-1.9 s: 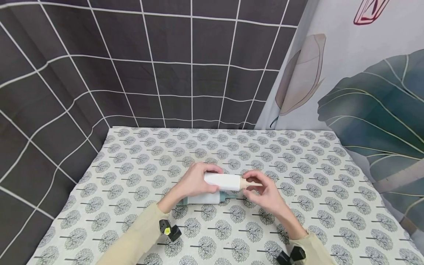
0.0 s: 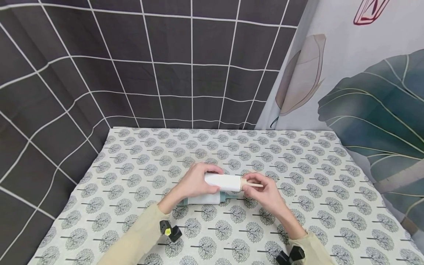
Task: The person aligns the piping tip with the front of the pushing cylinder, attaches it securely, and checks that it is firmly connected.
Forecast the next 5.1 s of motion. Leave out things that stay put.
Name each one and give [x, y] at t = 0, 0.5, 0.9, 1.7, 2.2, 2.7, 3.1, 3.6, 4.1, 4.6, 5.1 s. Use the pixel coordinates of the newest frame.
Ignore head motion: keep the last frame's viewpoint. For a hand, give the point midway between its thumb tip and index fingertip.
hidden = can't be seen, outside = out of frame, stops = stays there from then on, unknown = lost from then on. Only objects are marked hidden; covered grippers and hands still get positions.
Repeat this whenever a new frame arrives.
beige piping tip: [250, 184] [250, 184] [250, 184] [250, 184] [250, 184] [251, 184] [251, 184] [249, 184] [250, 185] [249, 183] [243, 177]
right hand: [246, 185] [246, 184] [247, 187] [247, 187] [247, 186] [247, 187] [247, 186] [246, 187] [246, 187] [245, 186] [255, 175]

